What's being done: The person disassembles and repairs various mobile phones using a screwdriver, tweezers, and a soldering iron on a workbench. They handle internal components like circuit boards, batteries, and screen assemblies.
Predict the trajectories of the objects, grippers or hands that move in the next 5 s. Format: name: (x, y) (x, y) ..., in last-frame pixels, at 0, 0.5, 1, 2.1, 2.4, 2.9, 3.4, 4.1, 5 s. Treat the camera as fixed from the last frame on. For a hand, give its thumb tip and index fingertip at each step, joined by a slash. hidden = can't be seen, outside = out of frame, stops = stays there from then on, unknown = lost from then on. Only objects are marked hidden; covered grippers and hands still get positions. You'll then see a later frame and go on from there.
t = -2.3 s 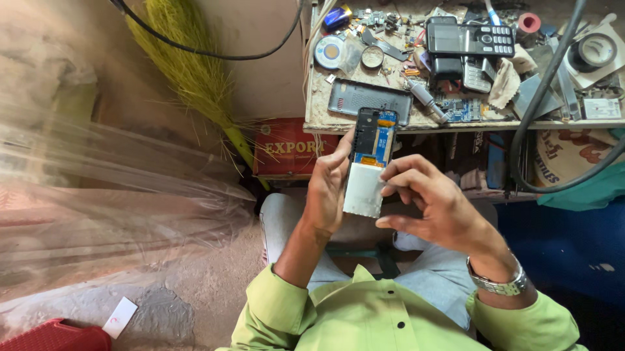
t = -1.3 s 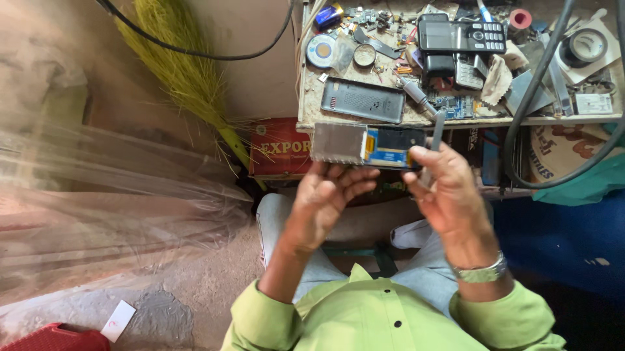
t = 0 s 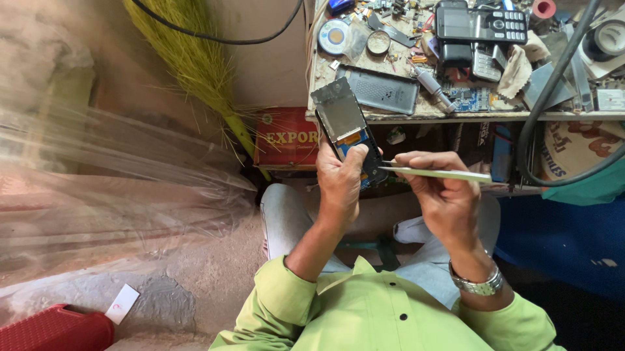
metal tweezers: (436, 174) (432, 162) (419, 158) (427, 166) (421, 168) (417, 189) (420, 175) (424, 156) (429, 162)
left hand: (362, 146)/(354, 131) (360, 151)/(343, 122) (356, 153)/(352, 135) (352, 153)/(340, 130) (352, 152)/(349, 137) (359, 154)/(342, 126) (355, 159)/(336, 129) (348, 144)/(349, 133) (352, 143)/(354, 139)
right hand: (404, 171)/(413, 161) (406, 163)/(410, 158) (409, 164)/(406, 154) (404, 169)/(407, 163) (404, 171)/(406, 161) (391, 182)/(397, 176) (390, 175)/(395, 171) (405, 162)/(405, 152) (396, 175)/(400, 161)

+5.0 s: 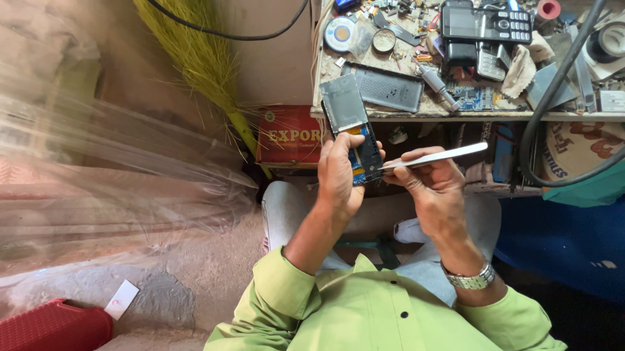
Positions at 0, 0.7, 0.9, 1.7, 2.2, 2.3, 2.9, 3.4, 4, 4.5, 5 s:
blue phone circuit board with attached screen: (350, 130) (350, 134) (352, 134) (350, 138) (348, 137) (354, 136) (386, 141) (381, 144) (365, 137) (351, 158) (350, 157)
black plastic phone frame: (366, 150) (366, 155) (367, 156) (365, 158) (364, 158) (368, 160) (390, 160) (387, 162) (371, 160) (352, 162) (351, 161)
metal tweezers: (434, 157) (434, 169) (432, 180) (428, 164) (445, 172) (459, 170) (431, 142) (429, 144) (410, 156) (409, 155) (365, 182)
left hand: (356, 138)/(359, 134) (359, 143)/(357, 131) (360, 143)/(354, 123) (356, 149)/(353, 132) (358, 147)/(353, 136) (362, 151)/(360, 134) (367, 160)/(370, 161) (371, 165)/(375, 161) (377, 147)/(347, 112) (314, 127)/(369, 115) (321, 129)/(364, 118)
right hand: (400, 170)/(405, 156) (398, 171)/(405, 158) (399, 173)/(406, 167) (407, 168)/(407, 161) (412, 169)/(415, 164) (420, 165)/(418, 157) (399, 156)/(397, 154) (396, 160)/(392, 157) (375, 168)/(379, 165) (382, 163)/(384, 153) (354, 191)/(359, 164)

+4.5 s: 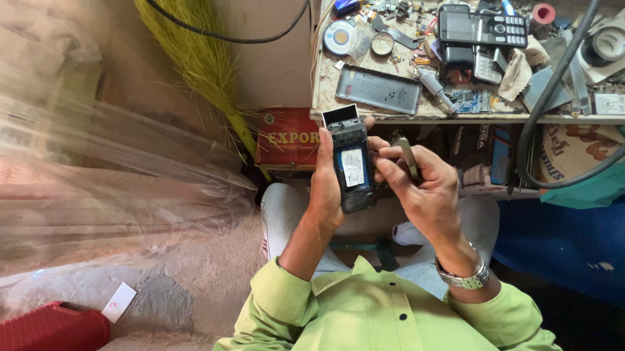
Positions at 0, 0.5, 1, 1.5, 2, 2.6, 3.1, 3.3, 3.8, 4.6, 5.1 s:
blue phone circuit board with attached screen: (352, 162) (351, 161) (354, 158) (361, 153) (355, 148) (347, 140) (327, 134) (320, 138) (322, 137) (331, 130) (346, 158)
black plastic phone frame: (353, 166) (351, 164) (355, 166) (363, 166) (356, 163) (371, 152) (394, 142) (406, 136) (480, 78) (500, 45) (500, 45)
metal tweezers: (409, 159) (365, 186) (365, 182) (371, 161) (367, 183) (386, 160) (424, 137) (437, 131) (514, 73) (565, 10) (419, 145)
left hand: (316, 130)/(370, 120) (323, 132)/(365, 122) (330, 133)/(366, 126) (341, 131)/(379, 126) (336, 132)/(364, 131) (365, 136)/(359, 124) (339, 126)/(335, 106) (310, 120)/(325, 94) (307, 123)/(327, 89) (318, 120)/(326, 94) (337, 166)/(333, 134)
right hand: (383, 167)/(385, 157) (355, 194)/(360, 167) (368, 178)/(372, 173) (376, 157)/(385, 153) (353, 197)/(369, 170) (368, 181)/(368, 163) (401, 164)/(396, 140) (418, 155)/(409, 134) (485, 97)/(483, 80) (550, 23)/(558, 23) (396, 166)/(393, 162)

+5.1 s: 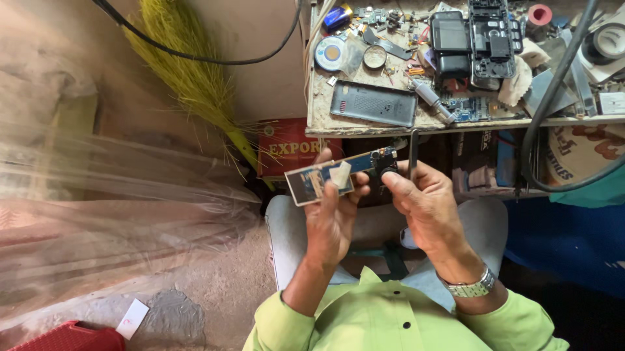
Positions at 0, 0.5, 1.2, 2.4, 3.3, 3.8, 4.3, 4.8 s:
blue phone circuit board with attached screen: (341, 174) (378, 201) (376, 208) (371, 207) (378, 209) (380, 232) (379, 232) (375, 225)
metal tweezers: (413, 156) (412, 193) (409, 208) (404, 222) (410, 210) (425, 186) (424, 188) (417, 195)
left hand: (332, 183)/(326, 150) (362, 215)/(361, 193) (370, 219)/(370, 206) (368, 219)/(369, 209) (371, 215)/(368, 204) (375, 209)/(379, 198) (373, 210)/(377, 199) (373, 203)/(366, 188)
right hand: (392, 179)/(388, 174) (389, 206)/(389, 195) (387, 221)/(386, 204) (388, 224)/(388, 212) (387, 216)/(388, 202) (397, 203)/(393, 185) (400, 207)/(395, 187) (388, 209)/(389, 187)

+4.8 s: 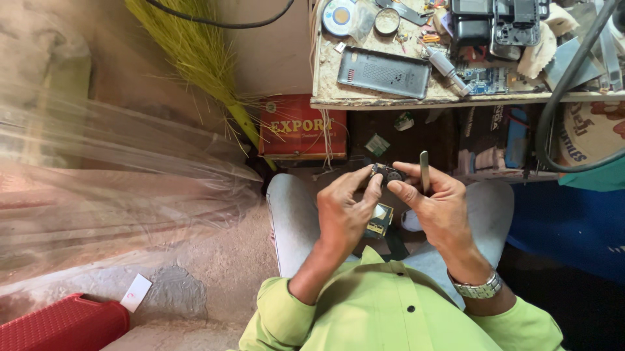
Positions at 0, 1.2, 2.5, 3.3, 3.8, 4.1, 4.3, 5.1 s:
blue phone circuit board with attached screen: (380, 203) (374, 208) (372, 214) (369, 223) (366, 222) (364, 222) (364, 221) (384, 208)
metal tweezers: (425, 173) (474, 152) (399, 208) (397, 222) (404, 176) (402, 162) (402, 160) (427, 173)
left hand: (379, 179)/(372, 163) (381, 183)/(384, 176) (381, 204)/(385, 193) (384, 208)/(388, 194) (386, 205)/(388, 191) (385, 205)/(386, 191) (385, 205)/(386, 191) (387, 189)/(392, 179)
right hand: (394, 186)/(396, 164) (468, 148)/(441, 150) (405, 206)/(391, 190) (409, 209)/(398, 194) (400, 189)/(406, 181) (398, 183)/(397, 189) (397, 181)/(396, 186) (403, 190)/(408, 163)

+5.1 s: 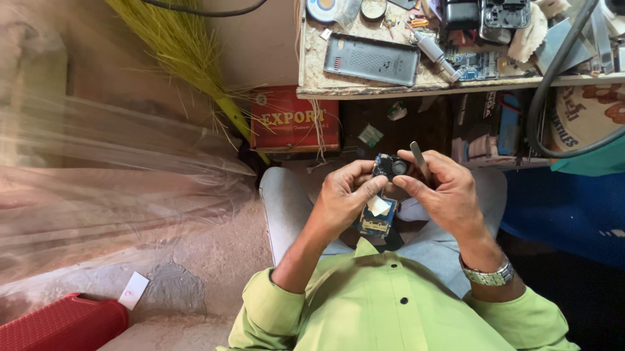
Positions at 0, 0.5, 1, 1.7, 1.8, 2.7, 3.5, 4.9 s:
blue phone circuit board with attached screen: (379, 200) (378, 199) (378, 200) (376, 203) (375, 203) (370, 208) (380, 184) (381, 193)
metal tweezers: (421, 163) (426, 155) (428, 153) (429, 142) (429, 138) (420, 142) (434, 161) (391, 158)
left hand: (381, 180)/(386, 170) (381, 182)/(383, 168) (382, 185)/(382, 169) (379, 188)/(382, 175) (378, 188)/(382, 174) (372, 184)/(376, 175) (369, 192)/(376, 180) (378, 229)/(391, 228)
right hand: (397, 181)/(402, 153) (405, 172)/(398, 162) (408, 170)/(403, 169) (410, 158)/(406, 158) (413, 154)/(409, 158) (406, 156)/(403, 167) (410, 177)/(405, 166) (397, 169)/(380, 173)

